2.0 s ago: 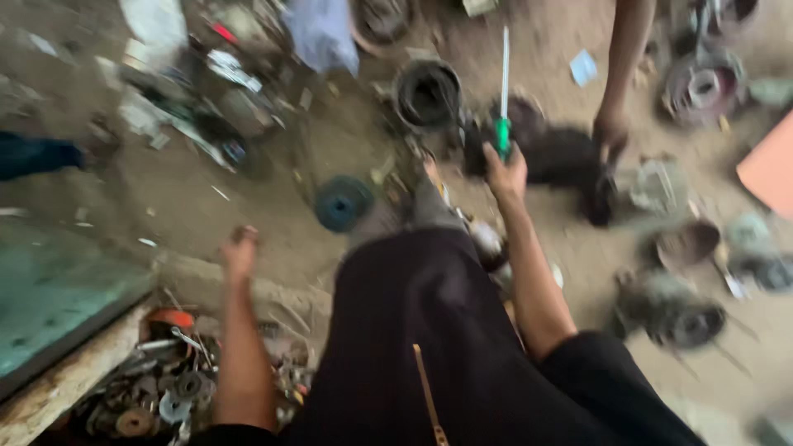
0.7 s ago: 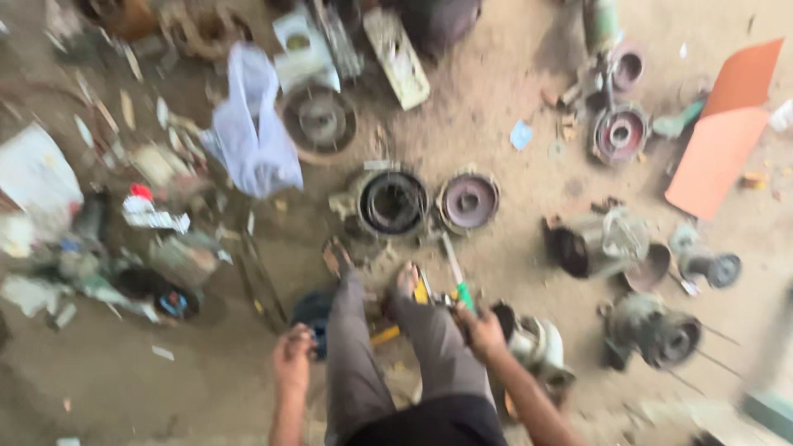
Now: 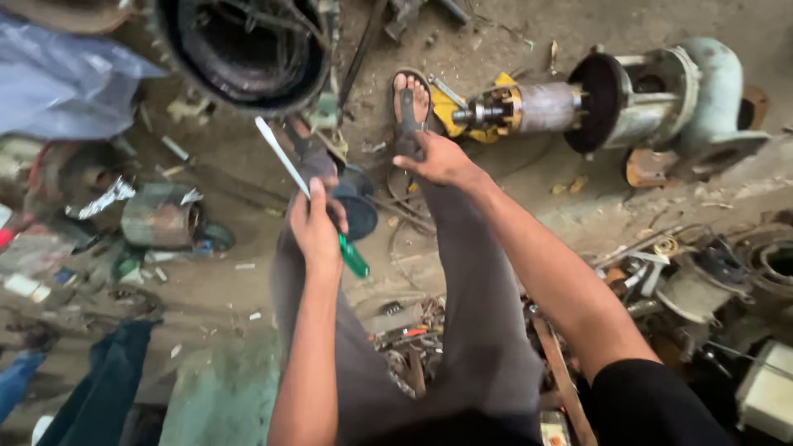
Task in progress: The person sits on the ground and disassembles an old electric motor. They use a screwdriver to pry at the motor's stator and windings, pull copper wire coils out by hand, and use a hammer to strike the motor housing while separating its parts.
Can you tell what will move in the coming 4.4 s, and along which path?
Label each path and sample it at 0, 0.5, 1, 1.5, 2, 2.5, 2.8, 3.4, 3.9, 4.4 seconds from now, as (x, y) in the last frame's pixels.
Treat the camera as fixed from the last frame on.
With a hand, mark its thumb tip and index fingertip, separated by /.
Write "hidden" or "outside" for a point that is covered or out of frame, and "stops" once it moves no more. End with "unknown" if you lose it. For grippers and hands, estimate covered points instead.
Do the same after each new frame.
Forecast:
green-handled screwdriver: (325, 221) (345, 219) (326, 208) (335, 220) (336, 195) (234, 166) (211, 120) (244, 169) (440, 84) (395, 86)
long flat metal bar: (364, 50) (364, 50) (364, 50) (345, 13) outside hidden hidden hidden hidden (232, 169)
left hand: (315, 175)/(337, 179) (344, 194)/(361, 196) (333, 194)/(351, 193) (335, 202)/(354, 199) (339, 169)/(356, 165) (156, 133)/(192, 127) (124, 77)/(164, 78) (167, 174)/(187, 163) (147, 194)/(156, 167) (145, 201)/(150, 174)
right hand: (391, 167)/(404, 140) (386, 148)/(400, 102) (384, 153)/(395, 113) (378, 54)/(375, 38) outside (277, 87)/(279, 61) (267, 106)/(261, 76) (261, 225)/(234, 189) (402, 87)/(437, 89) (397, 113)/(424, 74)

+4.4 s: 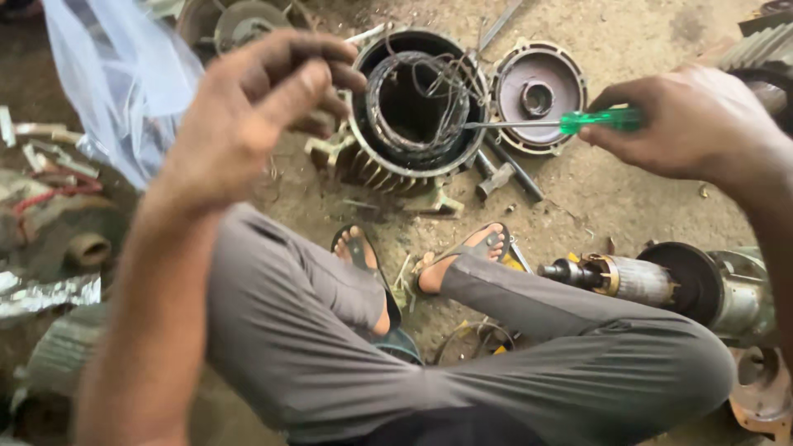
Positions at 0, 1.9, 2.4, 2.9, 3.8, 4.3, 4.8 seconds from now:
green-handled screwdriver: (576, 123) hidden hidden hidden (352, 128) (378, 116) (374, 72)

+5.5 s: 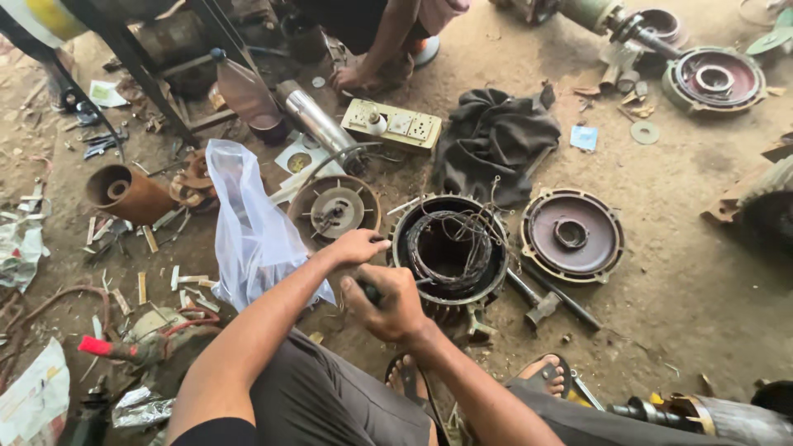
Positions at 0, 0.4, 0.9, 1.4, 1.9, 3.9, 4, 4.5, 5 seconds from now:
green-handled screwdriver: (370, 291) (446, 254) (454, 252) (427, 272) (459, 240) (407, 250) (412, 254) (386, 231) (382, 239)
left hand: (393, 244)/(385, 238) (398, 250)/(394, 227) (448, 276)/(454, 261) (432, 282)/(437, 269) (401, 247)/(403, 228) (415, 256)/(417, 255) (402, 252)/(409, 253) (409, 243)/(414, 243) (420, 251)/(428, 252)
right hand: (349, 281)/(359, 287) (443, 204)/(441, 223) (559, 96)/(493, 118) (408, 254)/(399, 266) (471, 167)/(468, 188) unknown

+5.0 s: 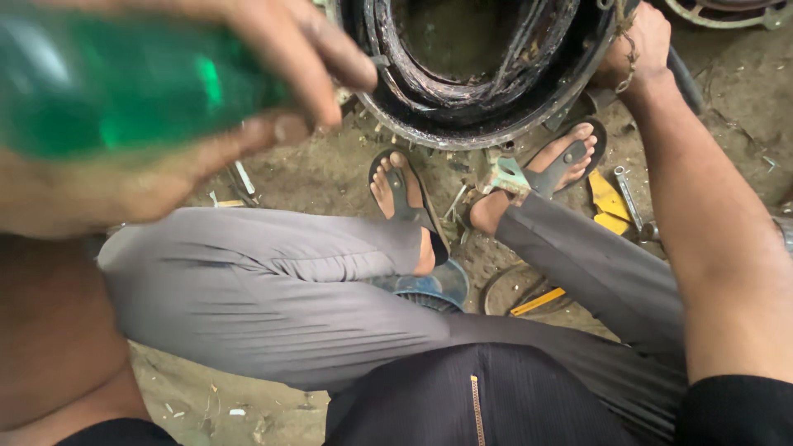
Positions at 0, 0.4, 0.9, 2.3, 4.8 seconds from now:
green-handled screwdriver: (198, 87) (221, 174) outside outside (293, 10)
black-handled hammer: (658, 60) (671, 49) (655, 103) hidden outside
left hand: (363, 102)/(390, 104) (268, 189)/(277, 186) (323, 60)/(340, 6) outside (345, 1)/(355, 1)
right hand: (585, 36)/(600, 34) (700, 3)/outside (627, 38)/(644, 11) unknown

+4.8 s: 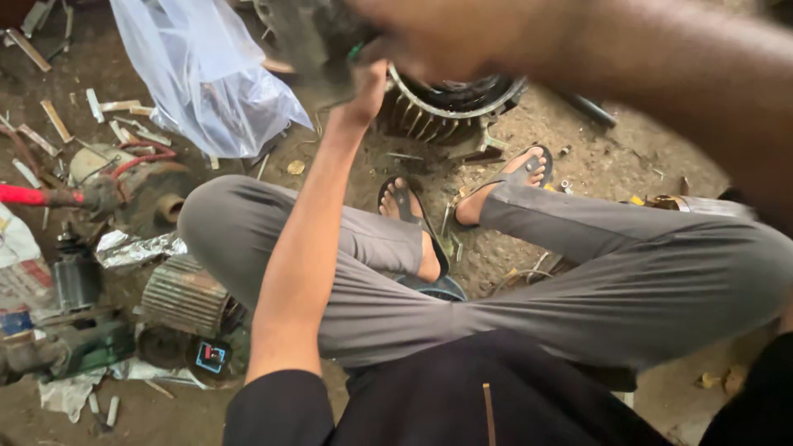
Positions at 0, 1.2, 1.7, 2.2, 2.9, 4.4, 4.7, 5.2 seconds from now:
green-handled screwdriver: (357, 53) (367, 51) (372, 30) (378, 11) stops
black-handled hammer: (316, 43) (319, 42) outside outside outside outside outside outside
left hand: (391, 44)/(391, 52) (399, 33)/(404, 31) (398, 19)/(399, 12) outside outside/(424, 7) outside outside/(423, 3) outside/(421, 5)
right hand: (363, 71)/(347, 29) (387, 52)/(386, 24) (462, 24)/outside outside outside outside outside outside

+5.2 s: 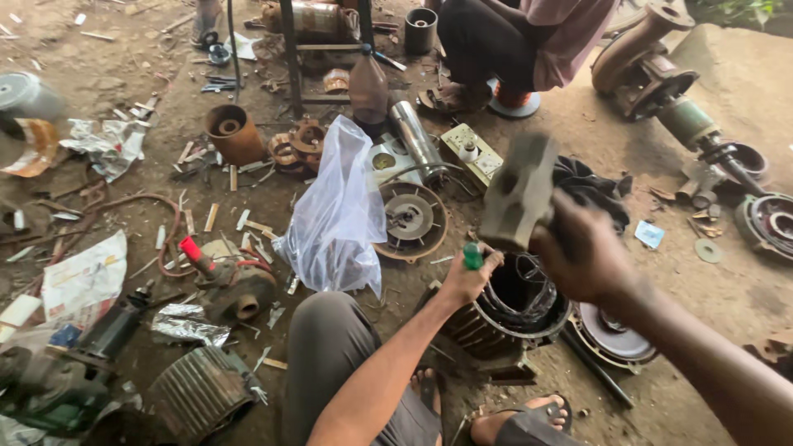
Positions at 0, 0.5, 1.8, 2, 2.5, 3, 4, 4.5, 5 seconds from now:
green-handled screwdriver: (472, 258) (472, 261) (480, 272) (485, 276) (449, 289) (479, 274) hidden hidden hidden
black-handled hammer: (520, 192) (522, 159) (632, 339) (663, 388) (642, 439) (642, 439) hidden hidden hidden
left hand: (500, 256)/(499, 264) (500, 257)/(497, 266) (477, 260)/(480, 254) (471, 244)/(477, 268) (422, 259)/(417, 284) (459, 233)/(449, 266) (515, 194)/(516, 189) (537, 207)/(526, 205) unknown
right hand: (532, 238)/(541, 228) (533, 214)/(543, 212) (675, 358)/(703, 381) (674, 409)/(711, 434) outside (631, 407)/(648, 423) (549, 226)/(540, 238) (583, 245)/(569, 250) (577, 237)/(562, 241)

